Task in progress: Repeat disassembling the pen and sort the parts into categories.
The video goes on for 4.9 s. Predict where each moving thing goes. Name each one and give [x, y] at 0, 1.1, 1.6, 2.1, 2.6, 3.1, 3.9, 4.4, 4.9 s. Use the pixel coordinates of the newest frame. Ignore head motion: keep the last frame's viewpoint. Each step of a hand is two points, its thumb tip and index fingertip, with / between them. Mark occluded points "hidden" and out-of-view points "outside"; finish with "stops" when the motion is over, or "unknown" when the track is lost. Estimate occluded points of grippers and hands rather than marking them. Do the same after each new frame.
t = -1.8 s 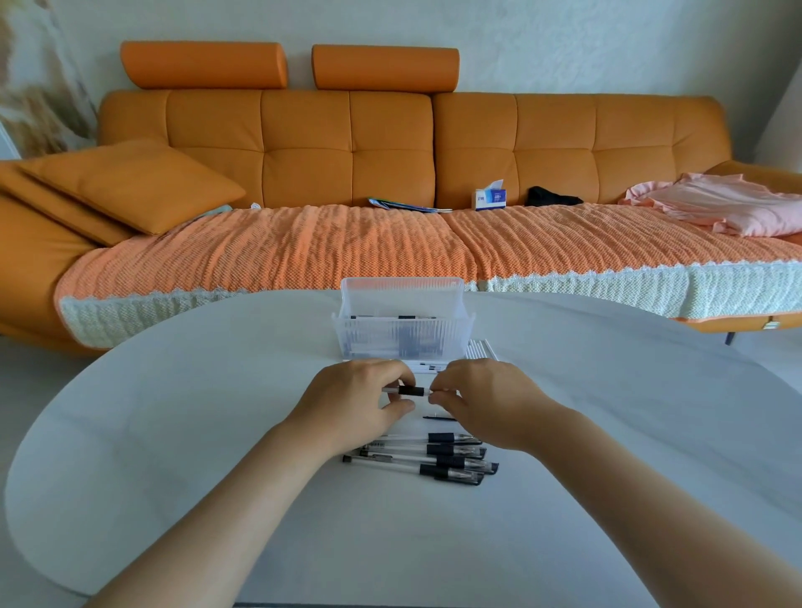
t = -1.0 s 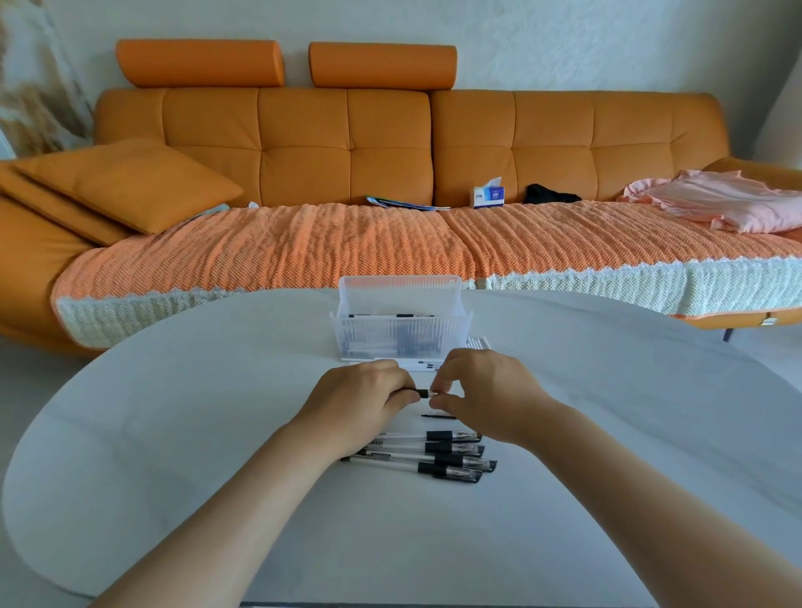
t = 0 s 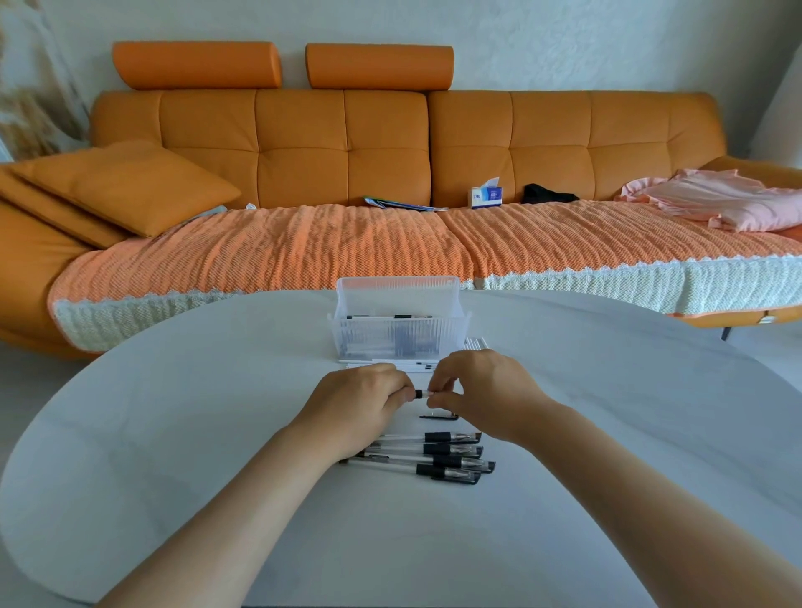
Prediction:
clear pen with black grip: [416, 394] [367, 377] [384, 379] [449, 373] [402, 369] [396, 366] [400, 370] [372, 364] [380, 370]
silver pen nose cone: [427, 394] hidden [456, 396] stops
thin white ink refill: hidden [410, 381] [425, 396] [489, 364] [504, 365] hidden hidden hidden hidden
left hand: [412, 385]/[411, 391] [383, 375]/[384, 376] [397, 379]/[403, 376] [462, 379]/[470, 359] [401, 364]/[412, 356] [400, 362]/[405, 361] [418, 374]/[410, 367] [390, 359]/[392, 356] [382, 354]/[382, 373]
right hand: [429, 394]/[432, 391] [452, 389]/[453, 383] [471, 370]/[455, 368] [527, 378]/[524, 389] [521, 378]/[523, 388] [437, 367]/[426, 363] [436, 367]/[424, 374] [470, 358]/[450, 367] [465, 359]/[445, 365]

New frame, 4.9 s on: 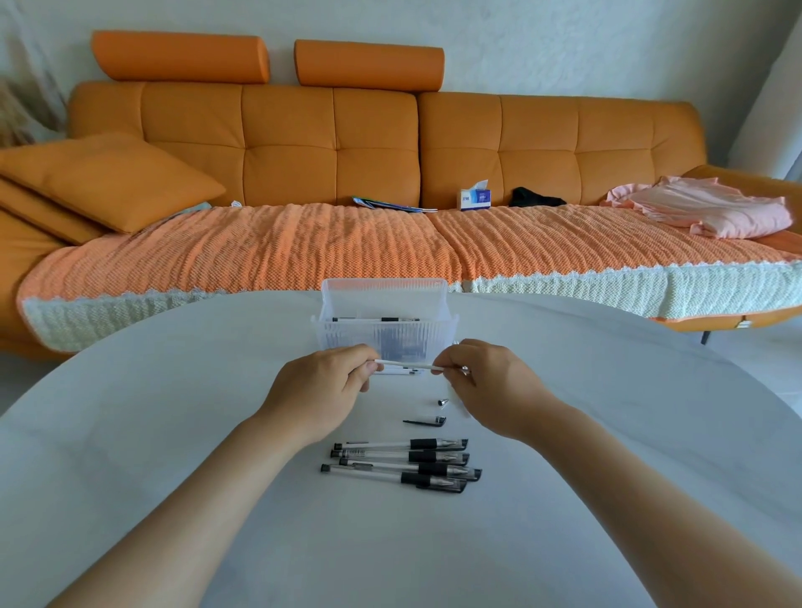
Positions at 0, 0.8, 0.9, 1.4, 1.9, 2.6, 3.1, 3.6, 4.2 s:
clear pen with black grip: [365, 374] [378, 384] [372, 380] [385, 388] [399, 393] [417, 395] [396, 396] [383, 392] [388, 396]
silver pen nose cone: [442, 402] [442, 402] [442, 402] [442, 402] [442, 402] [442, 402] [442, 402] [428, 387] [414, 399]
thin white ink refill: [414, 366] [424, 384] [417, 379] [412, 387] [425, 393] [442, 398] [421, 398] [407, 393] hidden
left hand: [367, 359]/[367, 378] [397, 381]/[401, 379] [392, 377]/[396, 376] [409, 388]/[403, 383] [424, 392]/[419, 393] [439, 393]/[435, 394] [418, 396]/[415, 395] [404, 391]/[402, 390] [411, 396]/[412, 392]
right hand: [452, 364]/[432, 370] [423, 393]/[414, 353] [439, 383]/[431, 368] [422, 389]/[414, 378] [435, 390]/[432, 406] [490, 425]/[486, 420] [452, 390]/[438, 382] [432, 386]/[427, 385] [416, 397]/[413, 392]

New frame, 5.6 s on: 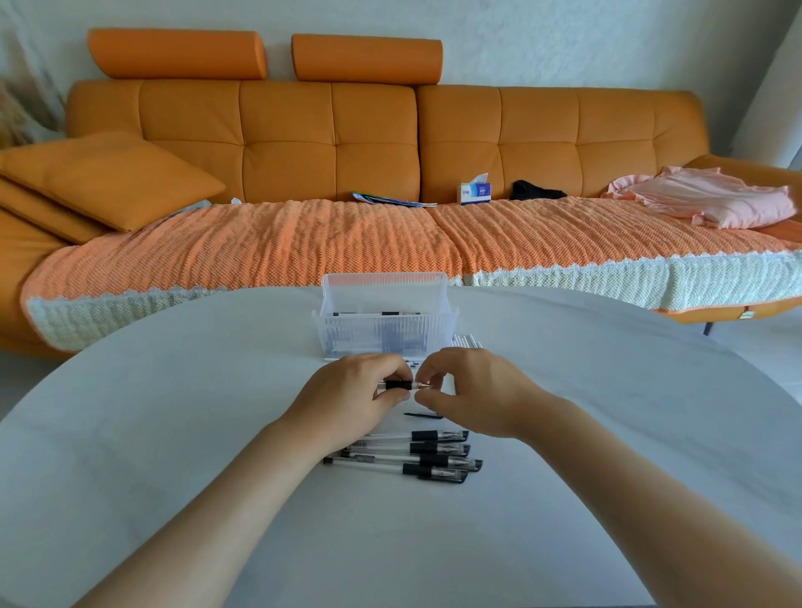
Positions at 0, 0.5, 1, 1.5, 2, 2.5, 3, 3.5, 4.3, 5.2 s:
clear pen with black grip: [391, 385] [390, 386] [390, 385] [379, 376] [377, 382] [390, 387] [394, 387] [393, 369] [363, 312] hidden
clear pen cap with black clip: [425, 415] [425, 415] [425, 415] [425, 415] [435, 385] [427, 386] [431, 390] [432, 373] hidden hidden
silver pen nose cone: [420, 386] [418, 387] [415, 387] [405, 377] [405, 383] hidden hidden hidden hidden hidden
left hand: [410, 390]/[410, 383] [408, 393]/[407, 385] [405, 392]/[404, 385] [392, 379]/[396, 374] [390, 386]/[393, 383] [401, 390]/[408, 390] [408, 396]/[418, 390] [391, 364]/[387, 367] [353, 335]/[348, 296] [449, 371]/[456, 358]
right hand: [419, 388]/[418, 386] [419, 383]/[419, 385] [416, 384]/[416, 388] [417, 385]/[418, 378] [432, 384]/[432, 375] [414, 389]/[414, 377] [423, 390]/[429, 409] [419, 368]/[399, 362] [392, 303]/[378, 314] [482, 392]/[470, 389]

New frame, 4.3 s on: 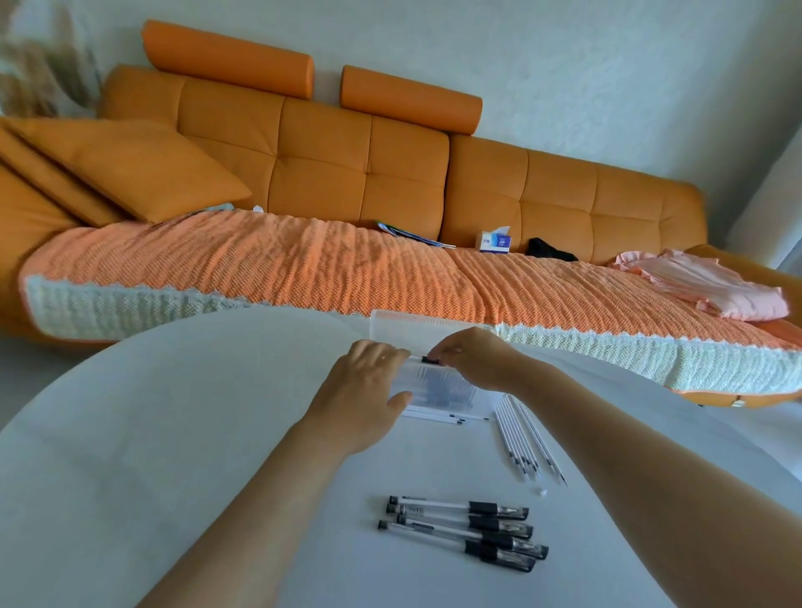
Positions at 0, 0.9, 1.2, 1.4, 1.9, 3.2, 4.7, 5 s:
clear pen cap with black clip: [511, 511] [511, 511] [511, 511] [511, 511] [511, 511] [511, 511] [511, 511] [505, 492]
thin white ink refill: [543, 446] hidden hidden hidden [579, 482] [608, 462] hidden [575, 445]
left hand: [413, 383]/[410, 340] [518, 441]/[524, 427] [532, 466]/[534, 460] [534, 465]/[538, 457] [574, 458]/[582, 468] [583, 443]/[585, 450] [505, 464]/[509, 460] [476, 484]/[471, 482]
right hand: [446, 353]/[428, 361] [546, 467]/[534, 463] [548, 493]/[542, 482] [545, 487]/[541, 486] [598, 480]/[588, 472] [621, 473]/[607, 482] [545, 456]/[541, 454] [503, 495]/[495, 496]

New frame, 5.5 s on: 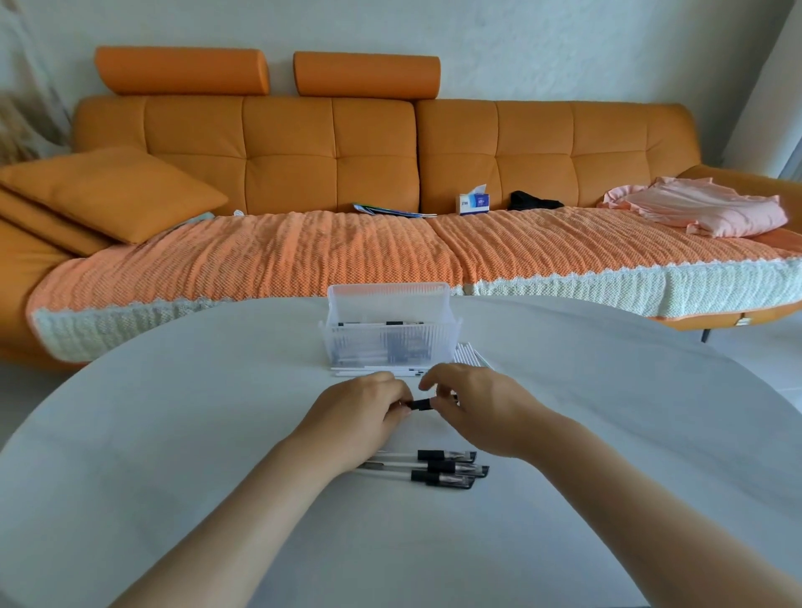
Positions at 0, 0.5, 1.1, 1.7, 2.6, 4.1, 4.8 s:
clear pen with black grip: [412, 405] [409, 395] [405, 391] [404, 401] [378, 399] [403, 405] [382, 392]
clear pen cap with black clip: [444, 401] hidden hidden hidden [430, 421] stops
silver pen nose cone: hidden hidden hidden hidden [412, 400] [432, 408] [447, 389]
left hand: [410, 400]/[412, 398] [416, 396]/[414, 397] [406, 391]/[407, 396] [403, 407]/[403, 408] [383, 399]/[385, 401] [418, 408]/[418, 399] [400, 397]/[385, 395]
right hand: [434, 391]/[423, 391] [421, 393]/[429, 405] [408, 391]/[426, 399] [418, 398]/[429, 409] [420, 399]/[412, 379] [418, 422]/[425, 394] [441, 388]/[443, 394]

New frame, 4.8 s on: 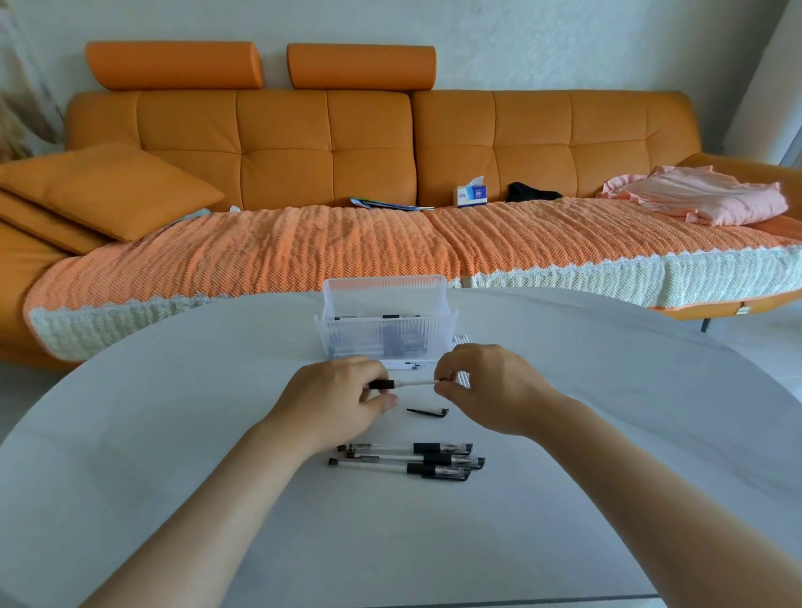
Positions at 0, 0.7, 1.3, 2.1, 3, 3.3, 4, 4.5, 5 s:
clear pen with black grip: [377, 385] [363, 386] [345, 379] [467, 364] [455, 373] [374, 365] [372, 379] [384, 375] [364, 366]
silver pen nose cone: [442, 381] [443, 386] [410, 425] stops
thin white ink refill: [415, 384] [410, 387] [386, 376] [512, 351] [500, 387] hidden hidden hidden hidden
thin white ink refill: hidden hidden hidden hidden hidden hidden [398, 375] [408, 370] [412, 364]
left hand: [396, 389]/[380, 388] [380, 384]/[379, 382] [355, 374]/[349, 376] [474, 368]/[478, 359] [469, 375]/[473, 365] [384, 365]/[392, 358] [380, 378]/[384, 369] [393, 375]/[388, 375] [382, 362]/[381, 367]
right hand: [437, 380]/[438, 386] [438, 382]/[440, 383] [426, 423]/[424, 411] [541, 364]/[527, 359] [493, 366]/[490, 358] [439, 367]/[422, 354] [411, 371]/[405, 375] [431, 363]/[414, 363] [460, 356]/[436, 360]

